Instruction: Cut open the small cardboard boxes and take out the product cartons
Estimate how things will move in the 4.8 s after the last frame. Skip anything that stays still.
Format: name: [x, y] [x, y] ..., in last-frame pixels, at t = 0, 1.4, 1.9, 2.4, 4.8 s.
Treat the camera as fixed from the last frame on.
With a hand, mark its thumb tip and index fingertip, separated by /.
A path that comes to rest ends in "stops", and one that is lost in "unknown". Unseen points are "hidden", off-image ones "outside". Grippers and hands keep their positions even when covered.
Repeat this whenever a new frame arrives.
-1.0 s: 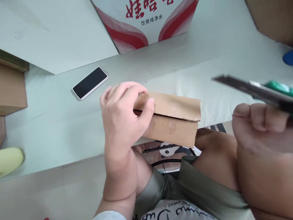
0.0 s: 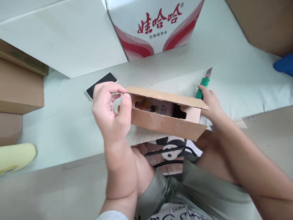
small brown cardboard box: [165, 114] [161, 124] [168, 116] [144, 132] [141, 85]
green utility knife: [204, 84] [192, 83] stops
left hand: [125, 94]/[127, 99] [118, 132]/[132, 129] [121, 128]/[123, 129] [119, 130]/[119, 136] [135, 117]/[111, 84]
right hand: [189, 98]/[196, 86] [206, 131]/[177, 121] [169, 133]/[157, 114] [177, 147]/[153, 146] unknown

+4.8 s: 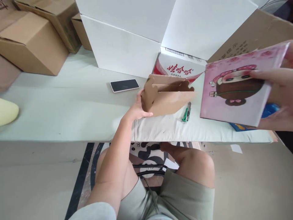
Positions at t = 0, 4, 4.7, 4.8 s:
small brown cardboard box: [168, 96] [168, 95] [151, 98] [154, 98]
left hand: [155, 115]/[144, 88] [177, 116]/[166, 123] [122, 90]/[126, 91] [122, 89]/[129, 91]

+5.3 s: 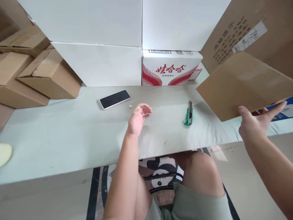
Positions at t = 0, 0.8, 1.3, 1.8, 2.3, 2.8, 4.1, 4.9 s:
small brown cardboard box: [243, 86] [210, 71] [204, 64] [201, 67] stops
small brown cardboard box: [51, 75] [51, 75] [51, 75] [51, 75] [51, 75] [65, 79] [168, 125] [169, 128]
left hand: [141, 108]/[146, 107] [152, 108]/[156, 110] [151, 107]/[156, 109] [124, 114]/[133, 114] [85, 121]/[86, 126] [81, 126]/[78, 133] [143, 117]/[146, 111] [152, 121]/[147, 112]
right hand: [234, 104]/[274, 93] [197, 86]/[225, 78] [188, 84]/[203, 72] [176, 88]/[176, 85] [59, 98]/[42, 83] [62, 95]/[59, 80] unknown

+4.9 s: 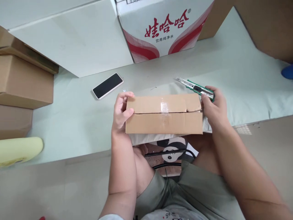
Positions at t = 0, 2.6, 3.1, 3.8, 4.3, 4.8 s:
green utility knife: [198, 89] hidden hidden [215, 95] [213, 88] [213, 88]
small brown cardboard box: [164, 114] [172, 113] [173, 113] [171, 112] [174, 116] [176, 120]
left hand: [134, 110]/[131, 98] [141, 113]/[143, 101] [137, 110]/[142, 100] [138, 134]/[143, 119] [149, 148]/[148, 123] [151, 150]/[147, 130]

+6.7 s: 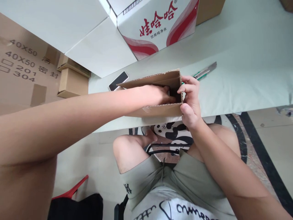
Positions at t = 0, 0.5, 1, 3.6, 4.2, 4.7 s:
small brown cardboard box: [151, 95] [156, 93] [146, 90] [160, 79] [144, 77] [144, 77]
teal and white product carton: hidden hidden [160, 102] outside [120, 83] [158, 109]
right hand: [181, 107]/[175, 94] [176, 108]/[171, 94] [160, 119]/[172, 96] [173, 98]/[192, 78] [172, 102]/[188, 67] [179, 144]/[203, 77]

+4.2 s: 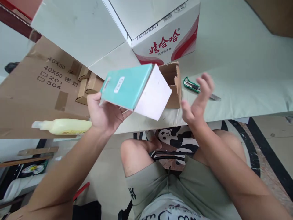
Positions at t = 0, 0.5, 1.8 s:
teal and white product carton: [135, 90] [169, 107] [146, 28]
left hand: [104, 88]/[122, 89] [127, 120]/[139, 110] [110, 94]/[119, 91]
right hand: [178, 106]/[189, 79] [183, 136]/[199, 86] [145, 21]/[149, 32]

